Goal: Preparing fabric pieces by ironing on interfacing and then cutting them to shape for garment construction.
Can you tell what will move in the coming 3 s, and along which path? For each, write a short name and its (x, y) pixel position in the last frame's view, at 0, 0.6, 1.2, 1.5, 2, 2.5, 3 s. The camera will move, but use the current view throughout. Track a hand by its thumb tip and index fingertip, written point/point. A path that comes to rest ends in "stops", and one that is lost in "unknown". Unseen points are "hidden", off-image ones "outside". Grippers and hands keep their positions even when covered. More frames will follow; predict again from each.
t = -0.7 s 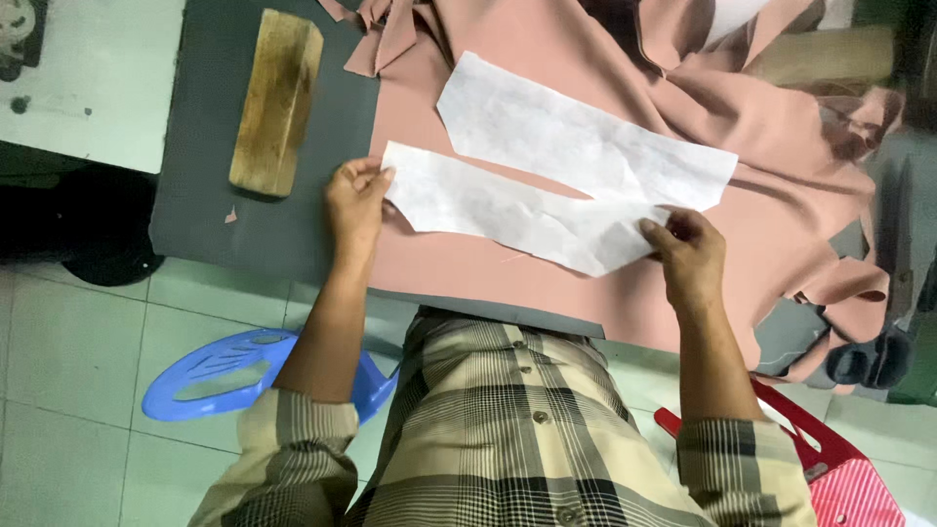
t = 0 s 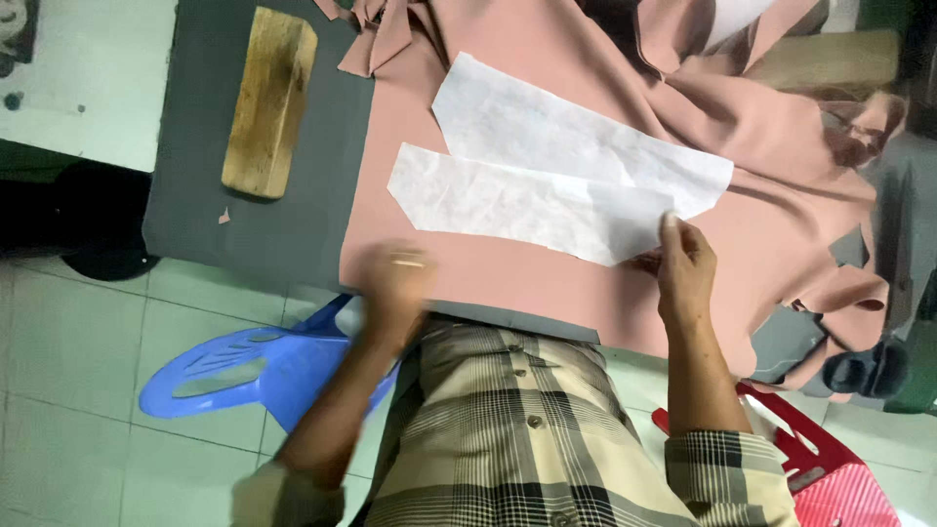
narrow white interfacing piece: (530, 206) (534, 211) (506, 266) (503, 264) (510, 265) (500, 263) (498, 263)
left hand: (415, 260)/(414, 258) (415, 185)/(398, 182) (385, 241)/(366, 211) (383, 237)/(365, 205) (377, 233)/(354, 200) (340, 220)/(318, 200) (455, 260)/(426, 209)
right hand: (661, 212)/(657, 220) (624, 249)/(636, 255) (600, 301)/(617, 315) (612, 293)/(626, 310) (613, 287)/(627, 303) (601, 286)/(620, 296) (609, 283)/(621, 294)

